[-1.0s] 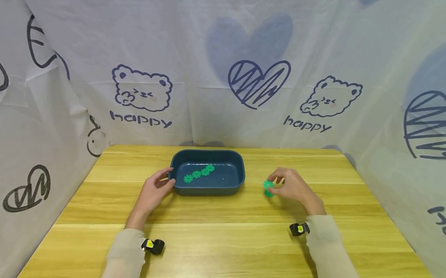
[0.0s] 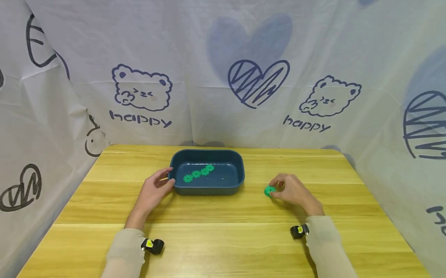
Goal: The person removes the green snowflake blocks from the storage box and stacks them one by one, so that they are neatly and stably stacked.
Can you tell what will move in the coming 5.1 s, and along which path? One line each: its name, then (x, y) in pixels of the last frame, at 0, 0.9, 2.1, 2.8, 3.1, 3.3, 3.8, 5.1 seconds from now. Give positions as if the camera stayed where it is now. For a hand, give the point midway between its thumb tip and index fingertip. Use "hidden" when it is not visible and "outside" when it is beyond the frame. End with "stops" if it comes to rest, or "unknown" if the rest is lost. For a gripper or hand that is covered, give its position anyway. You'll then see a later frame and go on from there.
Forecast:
right hand: (266, 188) (266, 188) (264, 189) (262, 182) (255, 175) (246, 171) (227, 167) (207, 169)

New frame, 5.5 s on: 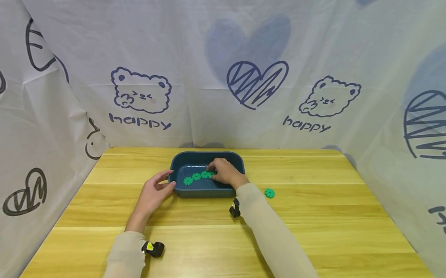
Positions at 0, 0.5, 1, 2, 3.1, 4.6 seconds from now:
green snowflake block: (210, 175) (212, 176) (212, 177) (226, 173) (256, 181) (270, 189)
right hand: (208, 172) (209, 173) (210, 175) (224, 173) (252, 180) (265, 186)

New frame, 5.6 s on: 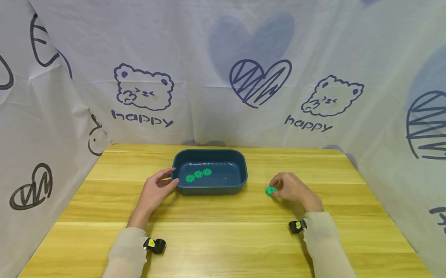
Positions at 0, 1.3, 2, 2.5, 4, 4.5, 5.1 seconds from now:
right hand: (266, 188) (265, 188) (269, 181) (251, 171) (207, 173) stops

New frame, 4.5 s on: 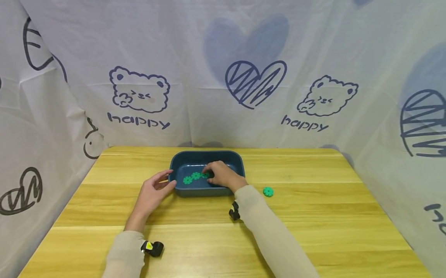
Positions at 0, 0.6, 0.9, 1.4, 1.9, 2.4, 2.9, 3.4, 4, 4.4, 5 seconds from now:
green snowflake block: (205, 175) (207, 179) (208, 180) (208, 179) (215, 174) (227, 172) (243, 177) (257, 183) (267, 187) stops
right hand: (204, 175) (205, 177) (206, 178) (206, 178) (213, 173) (225, 172) (241, 176) (255, 182) (264, 185) stops

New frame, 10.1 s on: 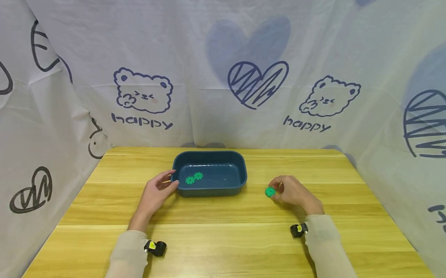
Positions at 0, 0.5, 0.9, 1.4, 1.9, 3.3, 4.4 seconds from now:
right hand: (266, 190) (267, 190) (268, 189) (262, 182) (241, 172) (197, 176) (197, 177)

